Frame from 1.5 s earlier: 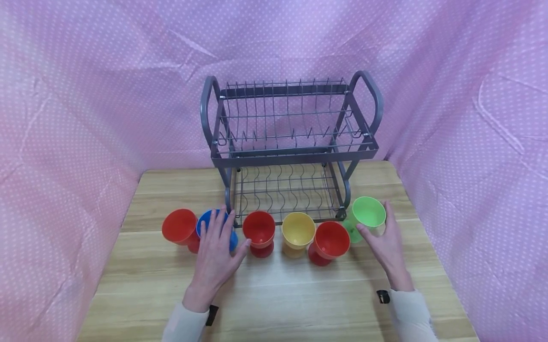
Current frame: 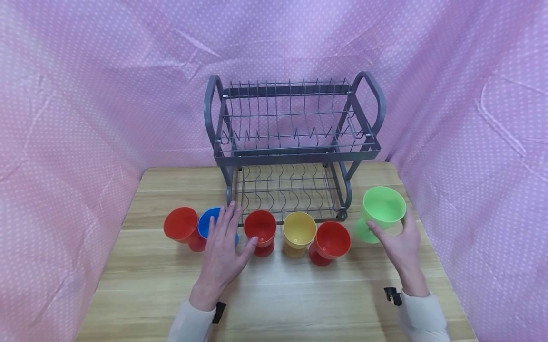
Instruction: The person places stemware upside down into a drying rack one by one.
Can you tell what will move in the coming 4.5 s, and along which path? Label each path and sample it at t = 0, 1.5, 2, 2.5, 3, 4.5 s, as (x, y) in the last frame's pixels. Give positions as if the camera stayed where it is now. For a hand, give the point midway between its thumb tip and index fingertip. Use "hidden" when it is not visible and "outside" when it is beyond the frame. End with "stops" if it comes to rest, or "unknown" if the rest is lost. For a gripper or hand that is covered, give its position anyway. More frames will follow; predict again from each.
green plastic goblet: (381, 212) (330, 212) (307, 216) (301, 217) (297, 216) (300, 210)
left hand: (247, 226) (257, 217) (260, 215) (267, 216) (275, 217) (272, 215)
right hand: (382, 212) (325, 214) (298, 220) (285, 223) (283, 224) (307, 219)

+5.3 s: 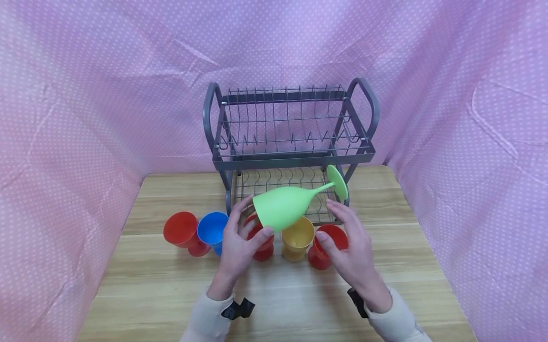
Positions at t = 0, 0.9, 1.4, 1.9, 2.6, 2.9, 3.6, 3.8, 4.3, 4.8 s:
green plastic goblet: (289, 204) (296, 202) (300, 202) (305, 203) (324, 196) (337, 192) (358, 172) (363, 162) (375, 132) (379, 106)
left hand: (258, 212) (263, 209) (269, 211) (272, 212) (239, 196) (227, 180) (229, 177) unknown
right hand: (320, 219) (315, 203) (313, 202) (316, 199) (334, 191) (346, 187) (368, 169) (372, 158) (385, 128) (388, 100)

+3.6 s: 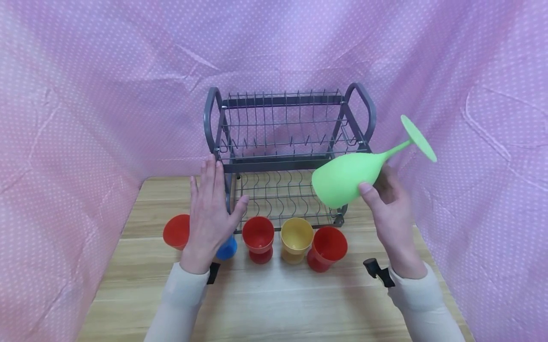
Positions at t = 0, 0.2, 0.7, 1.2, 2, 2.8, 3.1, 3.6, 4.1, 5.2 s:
green plastic goblet: (356, 174) (360, 164) (372, 135) (376, 110) (357, 90) (343, 97) (337, 101) (332, 104) stops
right hand: (365, 171) (369, 160) (381, 131) (384, 103) (364, 79) (346, 87) (339, 92) (336, 96) (335, 98) (352, 106)

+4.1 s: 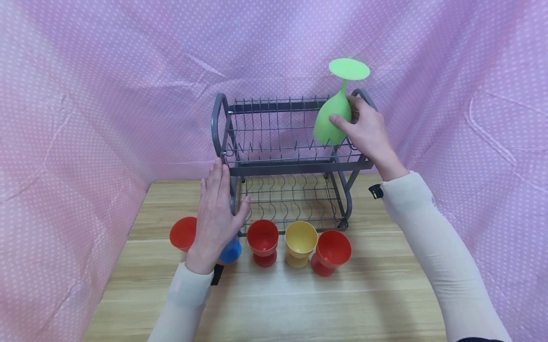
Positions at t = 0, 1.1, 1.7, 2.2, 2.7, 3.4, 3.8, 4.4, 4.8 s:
left hand: (233, 183) (233, 183) (240, 203) (251, 218) (256, 230) (257, 236) stops
right hand: (339, 103) (355, 111) (374, 148) (371, 187) (351, 211) (335, 231) (333, 239) (335, 247) (337, 250)

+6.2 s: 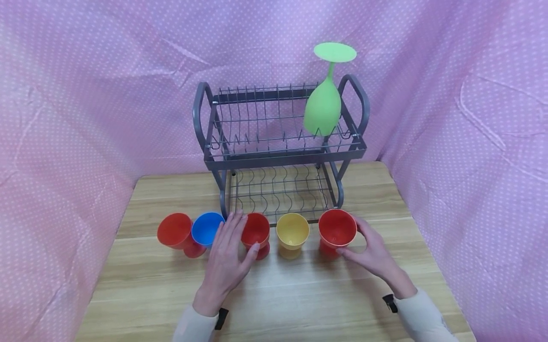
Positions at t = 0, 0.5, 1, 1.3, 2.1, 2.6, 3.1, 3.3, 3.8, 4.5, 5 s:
red plastic goblet: (337, 232) (336, 224) (329, 222) (324, 223) (306, 223) (301, 226) (298, 228) (297, 228) (295, 228) (294, 227) (286, 218)
left hand: (250, 234) (254, 228) (257, 225) (260, 224) (265, 222) (272, 223) (279, 225) (281, 227) (282, 229) (278, 227) (262, 220)
right hand: (340, 235) (338, 228) (332, 225) (327, 227) (303, 228) (295, 232) (289, 237) (288, 238) (287, 239) (286, 239) (291, 239)

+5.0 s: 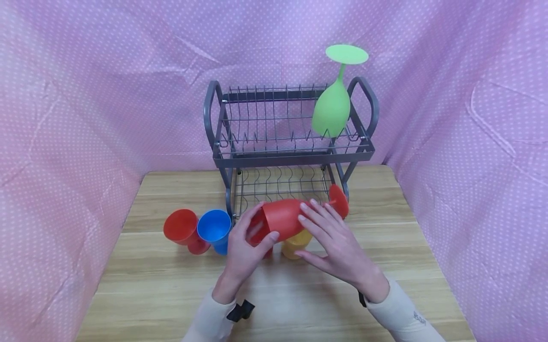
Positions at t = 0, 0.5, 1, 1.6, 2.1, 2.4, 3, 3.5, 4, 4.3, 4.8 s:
red plastic goblet: (292, 217) (286, 209) (286, 205) (293, 206) (295, 206) (296, 204) (308, 196) (312, 193) (314, 190) (316, 182) (316, 165)
left hand: (268, 219) (256, 213) (254, 211) (262, 212) (265, 214) (266, 213) (249, 203) (230, 186) (224, 173) unknown
right hand: (296, 238) (309, 240) (305, 223) (306, 208) (304, 206) (305, 204) (315, 195) (319, 194) (322, 191) (324, 183) (325, 166)

